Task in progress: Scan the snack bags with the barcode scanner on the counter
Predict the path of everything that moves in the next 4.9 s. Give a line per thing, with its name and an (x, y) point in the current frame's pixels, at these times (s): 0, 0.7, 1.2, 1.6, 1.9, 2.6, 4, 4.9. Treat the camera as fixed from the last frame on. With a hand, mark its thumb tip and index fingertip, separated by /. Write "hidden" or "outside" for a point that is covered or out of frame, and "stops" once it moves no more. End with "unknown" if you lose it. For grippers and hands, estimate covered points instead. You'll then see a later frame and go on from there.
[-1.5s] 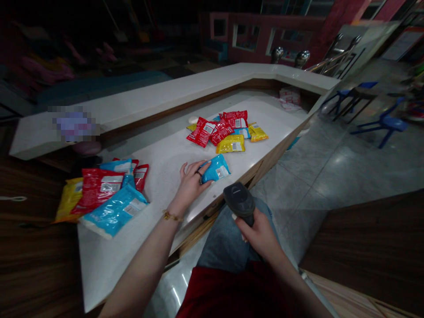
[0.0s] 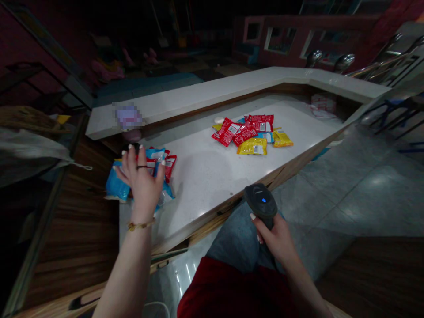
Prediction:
black handheld barcode scanner: (261, 202) (260, 201) (261, 202) (254, 202) (251, 203) (251, 202) (259, 201) (262, 202)
red snack bag: (227, 132) (229, 130) (226, 139) (229, 166) (230, 167) (230, 167) (186, 153) (186, 153)
yellow snack bag: (252, 147) (252, 147) (252, 147) (252, 147) (252, 147) (252, 147) (253, 145) (247, 165)
left hand: (162, 163)/(143, 145) (229, 149)/(223, 131) (224, 152)/(222, 134) (223, 179)/(226, 160) (226, 179)/(227, 162) (223, 179)/(228, 163) (253, 163)/(254, 150) (240, 176)/(241, 161)
right hand: (250, 215)/(255, 221) (249, 214)/(255, 217) (251, 215)/(255, 217) (247, 216)/(247, 215) (245, 216)/(244, 214) (243, 215)/(246, 218) (251, 213)/(253, 214) (254, 213)/(255, 214)

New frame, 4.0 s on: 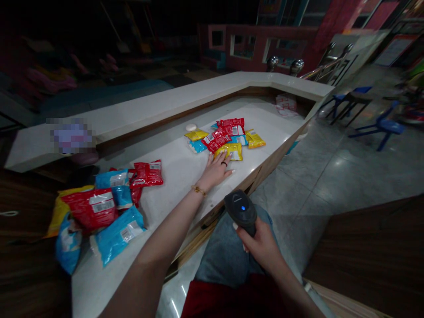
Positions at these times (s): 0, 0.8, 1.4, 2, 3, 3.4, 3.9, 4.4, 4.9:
black handheld barcode scanner: (241, 210) (245, 211) (249, 209) (250, 209) (249, 209) (250, 208) (249, 210) (245, 211) (244, 210)
yellow snack bag: (229, 152) (226, 174) (226, 175) (226, 175) (136, 173) (140, 168) (135, 176) stops
red snack bag: (217, 140) (217, 140) (217, 140) (217, 140) (217, 140) (217, 140) (214, 156) (218, 172) (221, 171)
left hand: (232, 170)/(231, 156) (220, 185)/(220, 170) (220, 187)/(224, 174) (217, 187)/(224, 173) (142, 179)/(134, 167) (153, 172)/(149, 160) (223, 164)/(218, 149) (227, 184)/(217, 160) (218, 184)/(210, 159)
right hand: (235, 226)/(237, 226) (237, 226)/(240, 226) (240, 225)/(244, 224) (240, 224)/(247, 227) (238, 225)/(246, 229) (239, 223)/(246, 229) (240, 227)/(246, 229) (235, 226)/(241, 228) unknown

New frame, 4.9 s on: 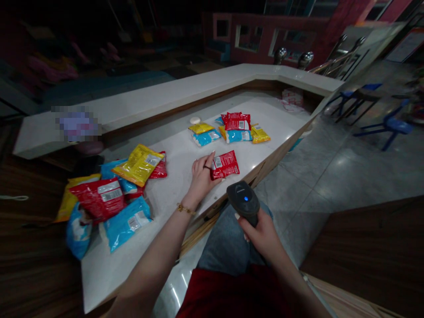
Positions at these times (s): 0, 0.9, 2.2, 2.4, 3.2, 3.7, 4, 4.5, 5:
red snack bag: (224, 164) (219, 161) (118, 163) stops
blue snack bag: (206, 137) (206, 137) (208, 137) (207, 138) (215, 156) (218, 160) (222, 158) (223, 160) (215, 158)
left hand: (220, 177)/(214, 152) (215, 173)/(210, 149) (206, 151)/(198, 137) (212, 154)/(203, 144) (214, 170)/(213, 157) (216, 172)/(214, 156) (218, 171)/(219, 156) (217, 172)/(220, 157) (211, 170)/(211, 154)

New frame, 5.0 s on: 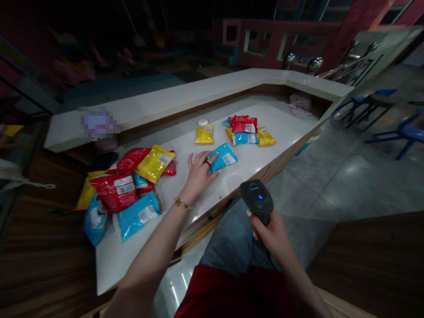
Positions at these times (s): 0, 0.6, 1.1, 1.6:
blue snack bag: (221, 158) (168, 177) (165, 183) (165, 183)
left hand: (217, 170)/(217, 154) (166, 190)/(168, 177) (211, 156)/(206, 142) (215, 151)/(213, 142)

